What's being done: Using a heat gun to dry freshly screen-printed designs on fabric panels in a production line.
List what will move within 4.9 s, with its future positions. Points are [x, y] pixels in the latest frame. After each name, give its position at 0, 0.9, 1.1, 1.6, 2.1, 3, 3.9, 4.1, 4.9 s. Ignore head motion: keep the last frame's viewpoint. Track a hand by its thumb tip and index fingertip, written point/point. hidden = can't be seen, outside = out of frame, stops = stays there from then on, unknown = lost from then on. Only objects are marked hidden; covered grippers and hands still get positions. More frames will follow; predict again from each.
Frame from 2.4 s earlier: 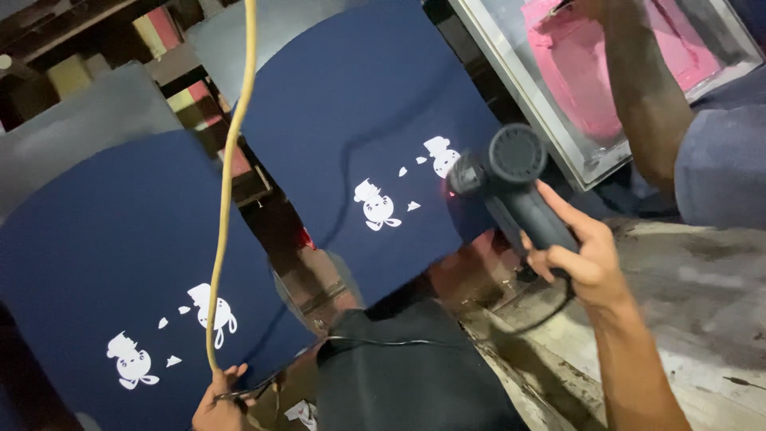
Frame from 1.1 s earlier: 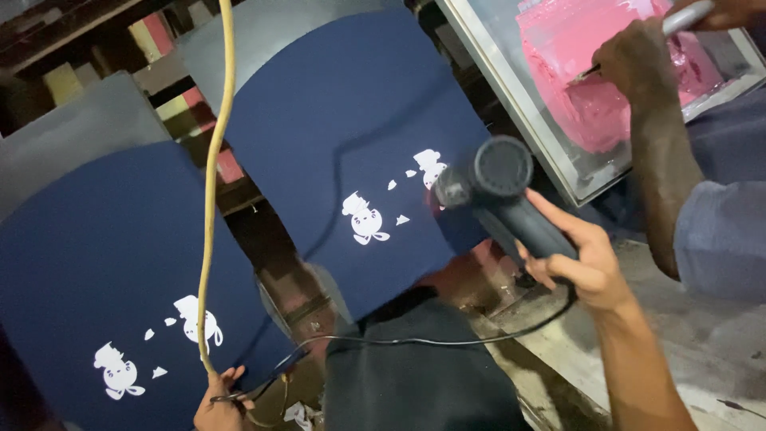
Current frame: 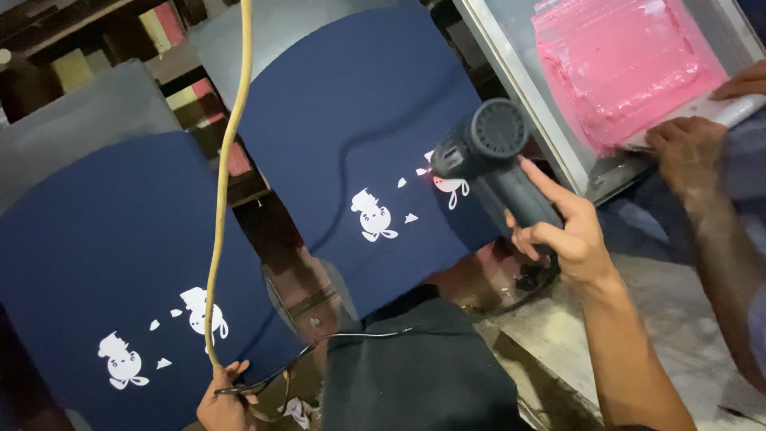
dark gray heat gun: [493, 162] [498, 145] [491, 128] [483, 162] [463, 181] [407, 240] [347, 240] [318, 227] [309, 251]
yellow power cable: [224, 168] [228, 168] [226, 167] [227, 175] [230, 180] [265, 191] [199, 215] [244, 199] [283, 199]
left hand: [218, 363]/[240, 365] [218, 366]/[240, 366] [221, 364]/[242, 365] [219, 367]/[240, 366] [219, 366]/[240, 364] [227, 367]/[246, 365] outside/[147, 427] [134, 410]/[151, 406] [154, 408]/[163, 420]
right hand: [528, 238]/[520, 158] [535, 220]/[520, 138] [525, 207]/[516, 124] [519, 233]/[507, 153] [511, 252]/[483, 170] [478, 303]/[431, 225] [373, 285]/[363, 232] [344, 278]/[331, 230] [334, 298]/[329, 244]

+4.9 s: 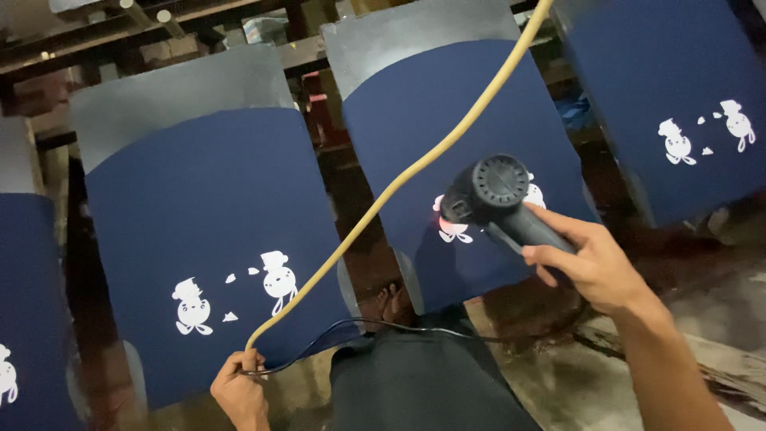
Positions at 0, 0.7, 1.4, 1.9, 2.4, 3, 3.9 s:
dark gray heat gun: [496, 205] [491, 213] [510, 217] [517, 243] [561, 230] [562, 221] [546, 176]
yellow power cable: [402, 178] [420, 196] [401, 182] [384, 185] [392, 186] [375, 181] [372, 181]
right hand: [522, 247]/[510, 203] [519, 262]/[510, 212] [533, 268]/[528, 221] [544, 292]/[537, 238] [576, 284]/[573, 232] [578, 276]/[572, 231] [562, 222]/[565, 179]

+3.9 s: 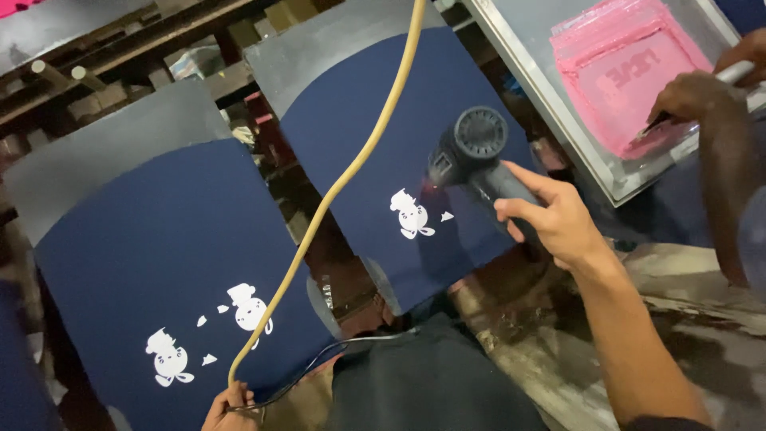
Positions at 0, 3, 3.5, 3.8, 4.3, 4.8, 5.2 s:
dark gray heat gun: [479, 162] [547, 161] [539, 198] [548, 195] [530, 121] [446, 149] [481, 115]
yellow power cable: [332, 193] hidden hidden hidden [322, 174] [415, 173] [437, 219]
right hand: [501, 205]/[498, 161] [574, 202]/[564, 158] [578, 242]/[561, 196] [583, 240]/[572, 192] [551, 157]/[537, 124] [483, 188]/[464, 147] [548, 109]/[520, 112]

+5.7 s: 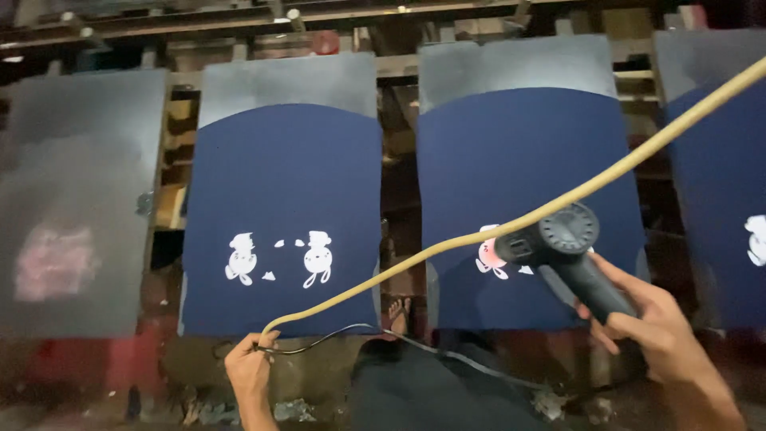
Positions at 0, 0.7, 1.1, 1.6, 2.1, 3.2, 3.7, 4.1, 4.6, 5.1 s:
dark gray heat gun: [564, 253] [524, 253] [514, 242] [529, 256] [543, 250] [549, 302] [585, 300] [585, 306] [592, 242] [598, 260]
yellow power cable: [515, 225] [485, 204] [512, 229] [479, 207] [481, 216] [468, 220] [465, 222] [461, 227] [441, 210] [443, 215]
left hand: [274, 333]/[278, 340] [279, 309]/[284, 317] [282, 308]/[285, 313] [279, 305]/[286, 308] [280, 315]/[287, 317] [280, 307]/[283, 308] [280, 306]/[284, 308] [277, 305]/[283, 308] [272, 311]/[280, 310] [269, 309]/[274, 312]
right hand: [606, 322]/[585, 253] [551, 325]/[543, 254] [540, 317]/[536, 247] [558, 328]/[547, 254] [560, 337]/[563, 259] [571, 386]/[569, 307] [598, 385]/[604, 306] [605, 387]/[606, 308] [606, 324]/[611, 251] [623, 334]/[621, 258]

